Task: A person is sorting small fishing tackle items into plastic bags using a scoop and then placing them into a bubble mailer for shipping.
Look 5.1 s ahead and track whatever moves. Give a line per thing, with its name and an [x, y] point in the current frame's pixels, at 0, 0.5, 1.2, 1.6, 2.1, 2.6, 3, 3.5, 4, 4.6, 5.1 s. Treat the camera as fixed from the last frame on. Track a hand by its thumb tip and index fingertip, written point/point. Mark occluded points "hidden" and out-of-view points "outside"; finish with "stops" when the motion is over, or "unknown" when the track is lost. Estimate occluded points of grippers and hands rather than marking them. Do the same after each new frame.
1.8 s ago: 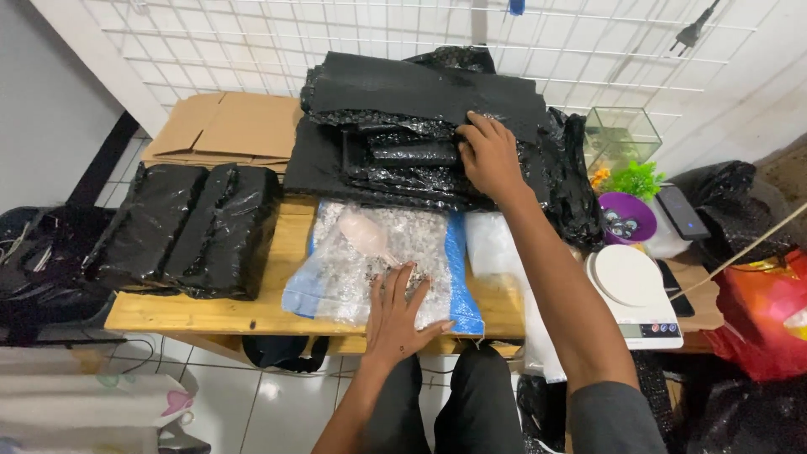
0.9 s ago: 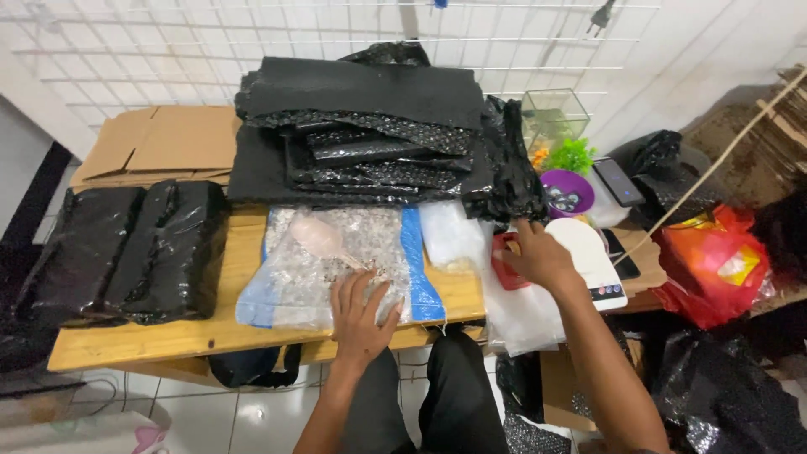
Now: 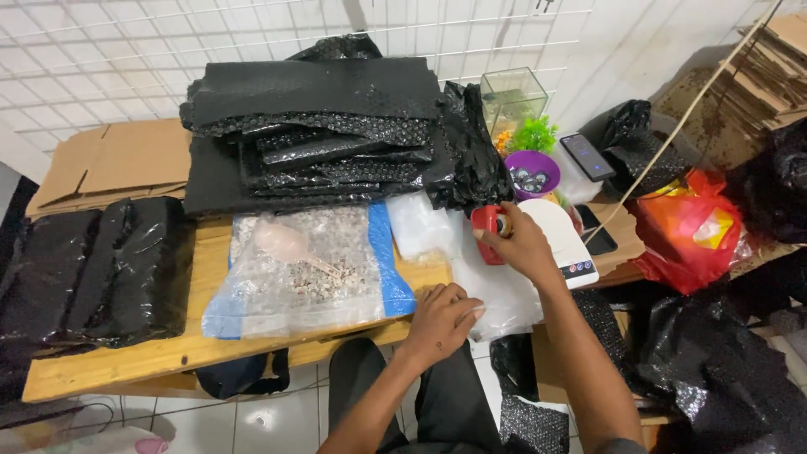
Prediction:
red tape dispenser: [489, 235] [523, 231] [472, 247] [465, 257] stops
small clear plastic bag: [497, 290] [496, 287] [400, 226] [411, 265] [415, 270] [421, 295] [409, 296] [369, 309] [365, 290] [376, 272] [401, 259]
left hand: [478, 311]/[482, 309] [461, 280]/[472, 276] [384, 258]/[393, 249] [406, 336]/[412, 326] [388, 347]/[383, 317] [349, 274]/[349, 257] [345, 282]/[357, 291] [342, 284]/[353, 301] [336, 290]/[351, 302] [377, 301]/[370, 303] [367, 284]/[372, 282]
right hand: [477, 233]/[500, 205] [505, 228]/[536, 203] [465, 257]/[482, 223] [457, 224]/[430, 236] [419, 241]/[410, 246] [408, 264]/[405, 275] [407, 268]/[406, 270] [371, 291]/[380, 286] [367, 301]/[366, 293] [411, 263]/[400, 255] [407, 287]/[401, 287]

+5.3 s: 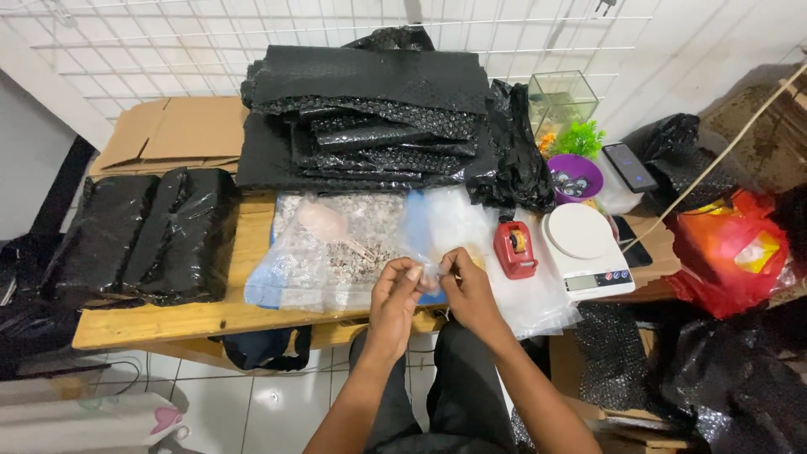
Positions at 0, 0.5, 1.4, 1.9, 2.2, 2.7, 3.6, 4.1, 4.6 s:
small clear plastic bag: [435, 237] [422, 234] [432, 272] [424, 266] [431, 288] [431, 295] [424, 289] [434, 279] [427, 264]
left hand: [417, 268]/[418, 269] [434, 274]/[434, 279] [414, 265]/[418, 271] [402, 268]/[407, 275] [408, 268]/[413, 275] [408, 267]/[418, 278] [401, 266]/[402, 261] [432, 302]/[419, 287] [400, 288]/[410, 279]
right hand: [446, 275]/[445, 273] [438, 284]/[428, 271] [451, 300]/[442, 284] [448, 282]/[447, 275] [450, 281]/[448, 281] [452, 274]/[452, 292] [438, 290]/[443, 323] [446, 283]/[426, 279] [444, 285]/[433, 253]

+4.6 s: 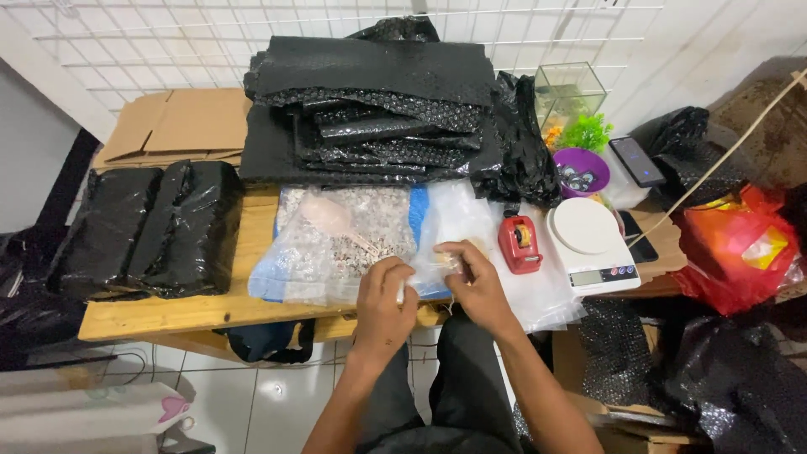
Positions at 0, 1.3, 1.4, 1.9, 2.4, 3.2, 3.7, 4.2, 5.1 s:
small clear plastic bag: [431, 259] [427, 253] [426, 253] [421, 251] [435, 285] [432, 288] [439, 313] [434, 315] [438, 283]
left hand: [404, 282]/[414, 273] [409, 272]/[405, 275] [405, 269]/[402, 272] [408, 278]/[409, 260] [431, 259]/[430, 253] [404, 247]/[409, 245] [440, 292]/[442, 280] [427, 289]/[432, 274] [432, 312]/[430, 293]
right hand: [448, 279]/[437, 248] [451, 272]/[455, 260] [456, 268]/[456, 257] [460, 260]/[449, 250] [459, 265]/[448, 264] [468, 263]/[461, 268] [478, 269]/[469, 275] [473, 268]/[466, 278] [489, 251]/[492, 244]

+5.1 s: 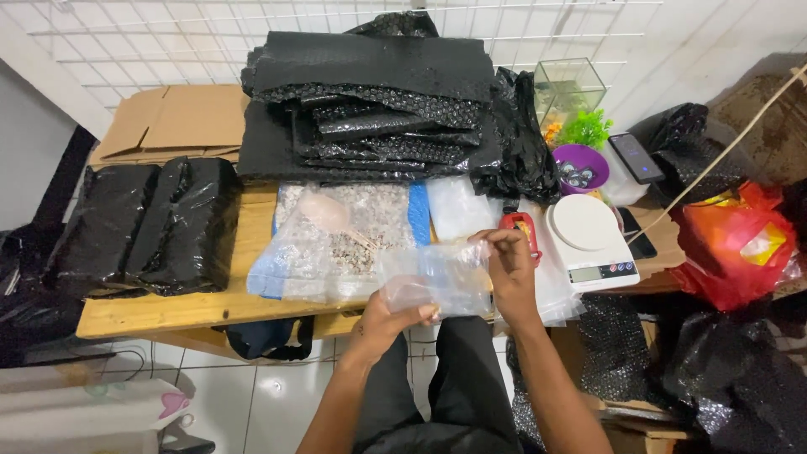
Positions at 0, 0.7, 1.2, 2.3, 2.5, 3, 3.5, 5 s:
small clear plastic bag: [439, 280] [422, 269] [419, 263] [414, 281] [422, 290] [424, 294] [422, 291] [422, 302]
left hand: [433, 309]/[430, 290] [433, 293]/[429, 298] [429, 294]/[390, 256] [405, 278]/[389, 246] [407, 279]/[401, 266] [404, 276]/[401, 277] [382, 263]/[381, 272] [413, 281]/[414, 288]
right hand: [490, 248]/[493, 241] [448, 282]/[450, 285] [448, 272]/[455, 287] [448, 289]/[452, 296] [450, 302]/[449, 284] [444, 271]/[448, 279] [452, 263]/[452, 271] [438, 281]/[444, 275]

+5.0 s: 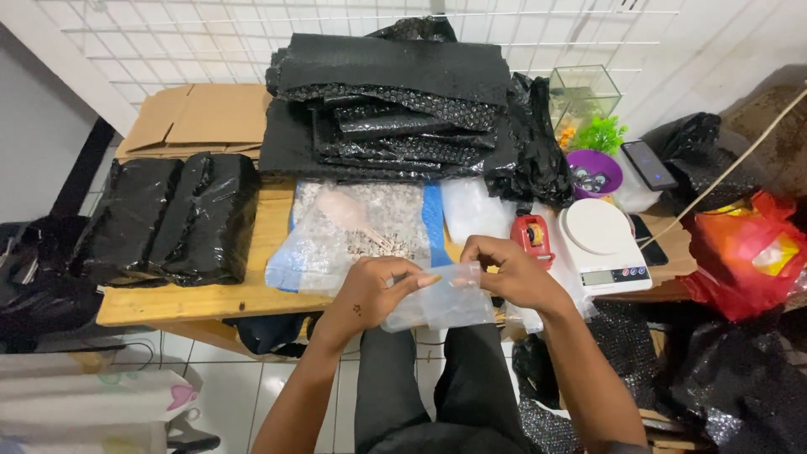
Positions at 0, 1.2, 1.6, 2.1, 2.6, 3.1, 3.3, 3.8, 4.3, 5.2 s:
small clear plastic bag: [440, 298] [444, 275] [455, 271] [451, 248] [442, 249] [444, 237] [443, 234] [408, 220] [346, 208] [332, 179]
left hand: [432, 276]/[433, 283] [416, 265]/[409, 240] [453, 270]/[449, 263] [432, 274]/[446, 272] [424, 257]/[434, 251] [423, 274]/[437, 247] [423, 278]/[435, 240] [387, 254]/[400, 245] [344, 243]/[334, 218] [320, 223]/[315, 205]
right hand: [455, 278]/[461, 272] [481, 267]/[471, 262] [474, 266]/[463, 259] [486, 253]/[475, 244] [473, 266]/[462, 241] [487, 262]/[464, 235] [484, 259]/[461, 234] [453, 247]/[429, 226] [402, 249]/[398, 230] [370, 240]/[365, 221]

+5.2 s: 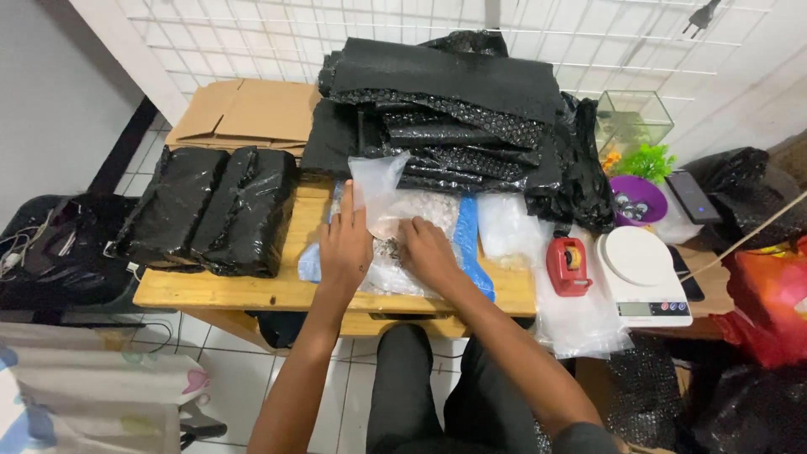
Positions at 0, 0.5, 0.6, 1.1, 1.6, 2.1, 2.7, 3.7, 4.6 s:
small clear plastic bag: [377, 184] [381, 182] [383, 181] [386, 181] [389, 180] [389, 182] [383, 176] [382, 183] [407, 203]
pale pink plastic scoop: hidden [431, 230] [441, 228] [451, 237] [420, 243] hidden hidden [408, 232] [460, 247]
left hand: [361, 227]/[358, 208] [376, 234]/[367, 209] [381, 236]/[369, 209] [371, 232]/[371, 197] [372, 235]/[377, 195] [374, 235]/[379, 196] [373, 232]/[370, 197] [389, 233]/[375, 190] [412, 230]/[404, 214]
right hand: [405, 248]/[402, 228] [460, 255]/[443, 239] [466, 260]/[454, 248] [458, 272]/[456, 259] [427, 256]/[423, 255] [417, 250]/[423, 253] [419, 239]/[416, 255] [427, 243]/[426, 255] [494, 258]/[490, 273]

